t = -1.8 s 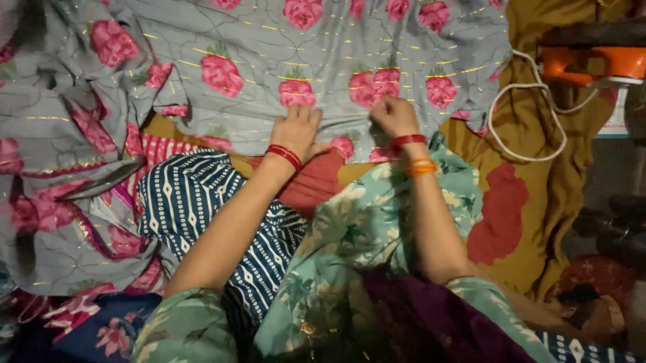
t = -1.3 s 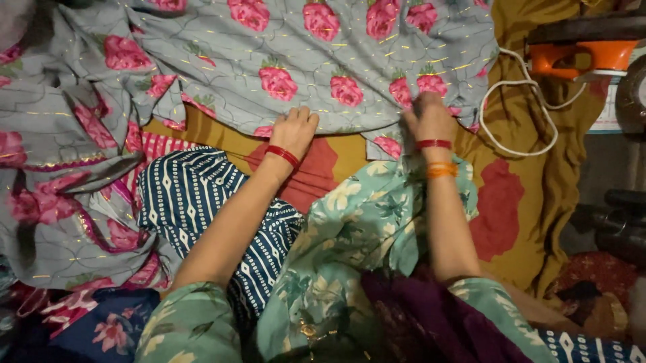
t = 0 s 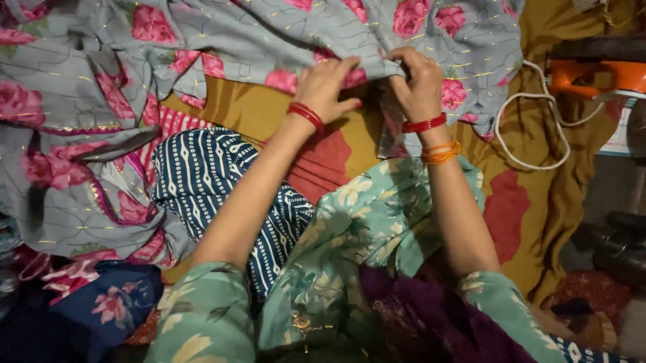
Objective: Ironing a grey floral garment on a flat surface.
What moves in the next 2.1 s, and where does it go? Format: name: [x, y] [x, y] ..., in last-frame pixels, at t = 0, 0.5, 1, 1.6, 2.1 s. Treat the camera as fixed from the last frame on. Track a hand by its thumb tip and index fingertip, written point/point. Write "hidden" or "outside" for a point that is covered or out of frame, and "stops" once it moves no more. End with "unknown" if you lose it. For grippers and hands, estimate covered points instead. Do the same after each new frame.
grey floral garment: [273, 40] [272, 16] [146, 69] [269, 62] [286, 66]
left hand: [353, 101]/[350, 56] [126, 10]/outside unknown
right hand: [397, 71]/[394, 58] [451, 53]/[455, 49] [475, 58]/[490, 40] [374, 138]/[371, 130] [369, 125]/[377, 119]

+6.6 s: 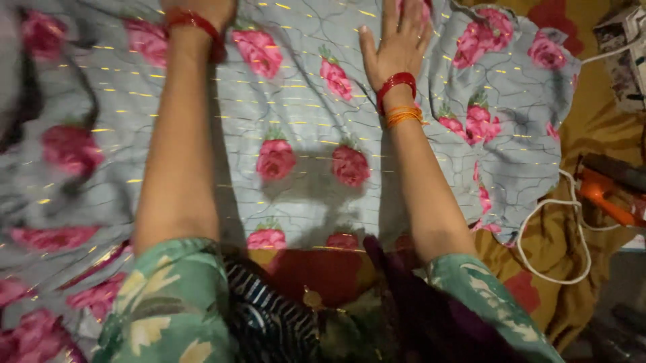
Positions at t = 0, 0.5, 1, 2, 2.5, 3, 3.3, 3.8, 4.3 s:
grey floral garment: [278, 131] [248, 155] [264, 160] [304, 147] [277, 128] [270, 124] [270, 124] [270, 124] [264, 129]
right hand: [361, 30]/outside [366, 122]/[389, 91] [393, 175]/[405, 165] [345, 169]/[350, 140] [335, 88]/[343, 46] unknown

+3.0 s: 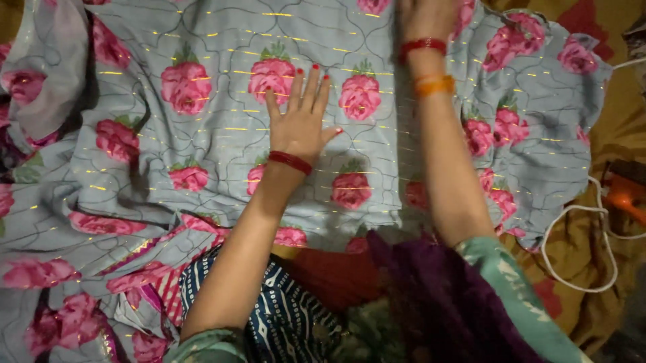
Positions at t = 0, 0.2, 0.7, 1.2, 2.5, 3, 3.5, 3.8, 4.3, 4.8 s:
grey floral garment: [298, 121] [298, 121] [298, 121] [293, 132] [296, 135] [299, 131] stops
left hand: [339, 139]/[326, 82] [325, 137]/[307, 86] [322, 140]/[300, 76] [323, 140]/[305, 76] [322, 140]/[305, 76] [323, 141]/[305, 76] [324, 141]/[302, 75] [310, 138]/[279, 68] [294, 110]/[273, 65] [303, 138]/[284, 101]

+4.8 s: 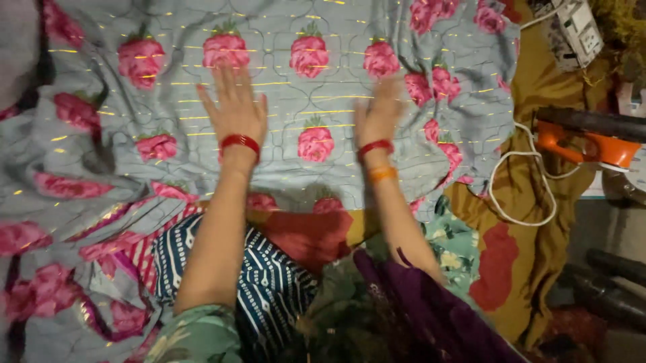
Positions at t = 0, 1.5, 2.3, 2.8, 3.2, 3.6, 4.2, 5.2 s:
orange and white electric iron: [588, 139] [588, 139] [588, 139] [529, 133] [598, 181] outside [361, 120] [342, 84]
left hand: [260, 92]/[238, 57] [303, 179]/[298, 150] [389, 171]/[398, 143] [418, 168]/[424, 138] [420, 169]/[427, 139] [404, 173]/[410, 150] [282, 134]/[272, 89] [276, 126]/[254, 61]
right hand: [355, 104]/[379, 79] [345, 171]/[355, 147] [491, 154]/[504, 145] [554, 133]/[557, 137] [606, 182]/[611, 186] outside [364, 108]/[368, 106] [342, 65]/[363, 61]

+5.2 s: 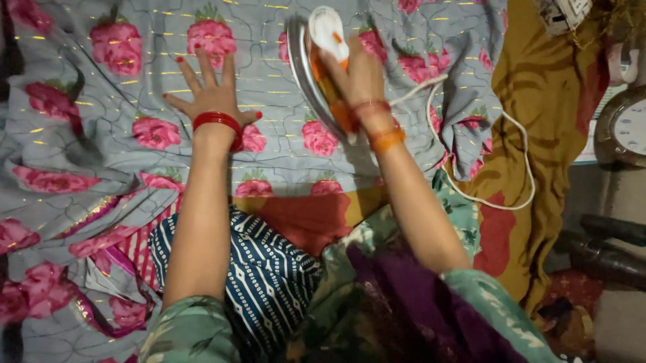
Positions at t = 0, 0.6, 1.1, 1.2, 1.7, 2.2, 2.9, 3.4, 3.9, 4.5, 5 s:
orange and white electric iron: [325, 73] [287, 52] [282, 108] [285, 127] [309, 138] [340, 127] [347, 125] [317, 126] [294, 80] [248, 113] [219, 87]
left hand: [261, 122]/[231, 55] [256, 117]/[225, 51] [257, 125]/[224, 58] [257, 127]/[227, 64] [259, 154]/[241, 105] [275, 162]/[264, 118] [281, 156]/[271, 98] [266, 118]/[242, 56] [252, 123]/[232, 60] [212, 116]/[179, 53] [183, 104]/[165, 51]
right hand: [324, 53]/[345, 47] [282, 56]/[309, 45] [279, 83]/[305, 69] [282, 100]/[306, 86] [299, 94]/[326, 80] [328, 84]/[354, 78] [327, 89]/[352, 81] [309, 120]/[332, 104] [287, 61]/[313, 46] [251, 112]/[277, 91] [230, 79]/[253, 54]

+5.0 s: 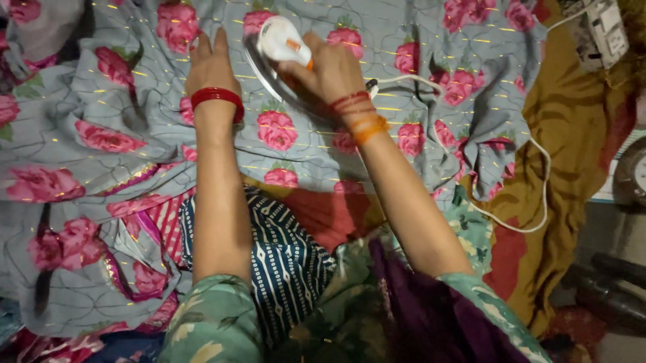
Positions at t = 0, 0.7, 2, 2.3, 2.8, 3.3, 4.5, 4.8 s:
orange and white electric iron: [289, 63] [256, 47] [334, 71] [365, 115] [375, 48] [378, 88] [338, 110] [332, 78]
left hand: [225, 83]/[218, 29] [208, 69]/[195, 12] [286, 82]/[268, 36] [312, 92]/[299, 48] [317, 98]/[311, 51] [313, 106]/[303, 46] [293, 102]/[277, 41] [293, 101]/[276, 42]
right hand: [282, 63]/[306, 42] [241, 44]/[270, 20] [326, 55]/[352, 48] [358, 102]/[382, 101] [369, 19]/[393, 25] [376, 70]/[397, 65] [334, 105]/[357, 98] [328, 70]/[353, 59]

